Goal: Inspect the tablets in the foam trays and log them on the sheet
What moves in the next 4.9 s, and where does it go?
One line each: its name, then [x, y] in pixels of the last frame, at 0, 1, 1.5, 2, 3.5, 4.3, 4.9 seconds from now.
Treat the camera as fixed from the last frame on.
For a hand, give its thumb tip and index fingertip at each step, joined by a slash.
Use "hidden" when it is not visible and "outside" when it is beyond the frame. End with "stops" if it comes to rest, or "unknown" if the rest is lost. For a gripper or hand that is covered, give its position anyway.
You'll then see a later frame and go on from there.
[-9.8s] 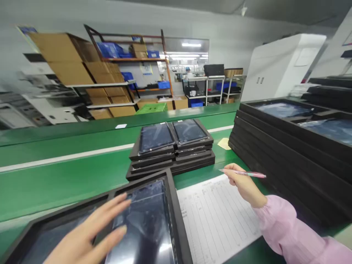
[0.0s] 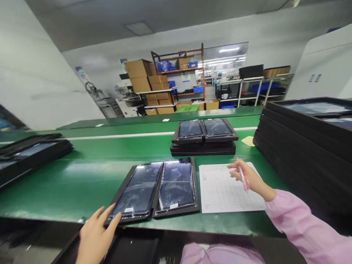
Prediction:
pink pen: [243, 177] [206, 202] [207, 195] [219, 174] [205, 197] [209, 194] [203, 186]
black tablet with protective film: [177, 186] [178, 183] [176, 180] [175, 187] [133, 193] stops
black tablet with protective film: [137, 191] [137, 188] [137, 188] [137, 189] [178, 182] [175, 181] [175, 183]
left hand: [118, 211]/[117, 206] [162, 199]/[159, 202] [162, 193]/[163, 188] [154, 198]/[153, 194] unknown
right hand: [229, 172]/[231, 170] [196, 196]/[199, 196] [195, 189]/[202, 190] [209, 171]/[212, 169] [201, 188]/[204, 189] [198, 187]/[201, 186] [194, 185]/[198, 181]

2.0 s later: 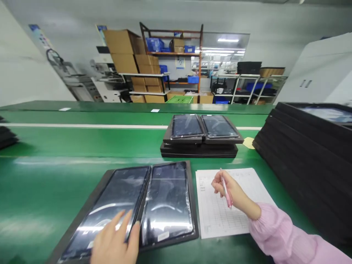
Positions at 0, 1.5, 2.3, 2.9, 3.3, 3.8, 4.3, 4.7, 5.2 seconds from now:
pink pen: [225, 189] [207, 217] [214, 216] [207, 207] [144, 241] [141, 232] [186, 230] [183, 239] [199, 190]
flat black foam tray: [140, 211] [140, 207] [136, 213] [133, 217] [139, 210] stops
black tablet with protective film: [167, 202] [106, 214] [99, 217] [89, 222] [90, 220] [82, 219] [133, 230] [133, 237] [76, 225]
black tablet with protective film: [112, 209] [171, 194] [167, 195] [167, 197] [170, 187] stops
right hand: [213, 184]/[216, 181] [201, 204]/[205, 205] [200, 207]/[202, 202] [194, 204]/[199, 196] [138, 244]/[133, 230] [131, 237]/[130, 213] [157, 225]/[168, 180] [155, 229]/[164, 182] [189, 183]/[191, 177]

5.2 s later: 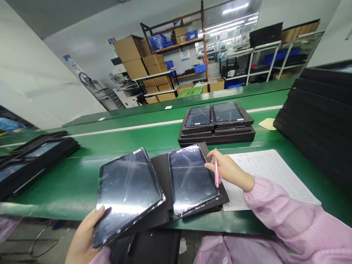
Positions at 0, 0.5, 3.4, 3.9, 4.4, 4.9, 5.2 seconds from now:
pink pen: [216, 171] [203, 176] [233, 190] [226, 184] [236, 169] [258, 136] [239, 137]
black tablet with protective film: [128, 194] [135, 194] [134, 196] stops
black tablet with protective film: [191, 180] [190, 179] [201, 185] [197, 183] [202, 155] [220, 196] [213, 186]
left hand: [116, 206]/[113, 207] [156, 191]/[154, 188] unknown
right hand: [206, 165]/[207, 160] [199, 178]/[206, 164] [207, 178]/[204, 148] [201, 161]/[199, 137] [223, 155]/[216, 131] [230, 145]/[216, 133] [220, 140]/[214, 134]

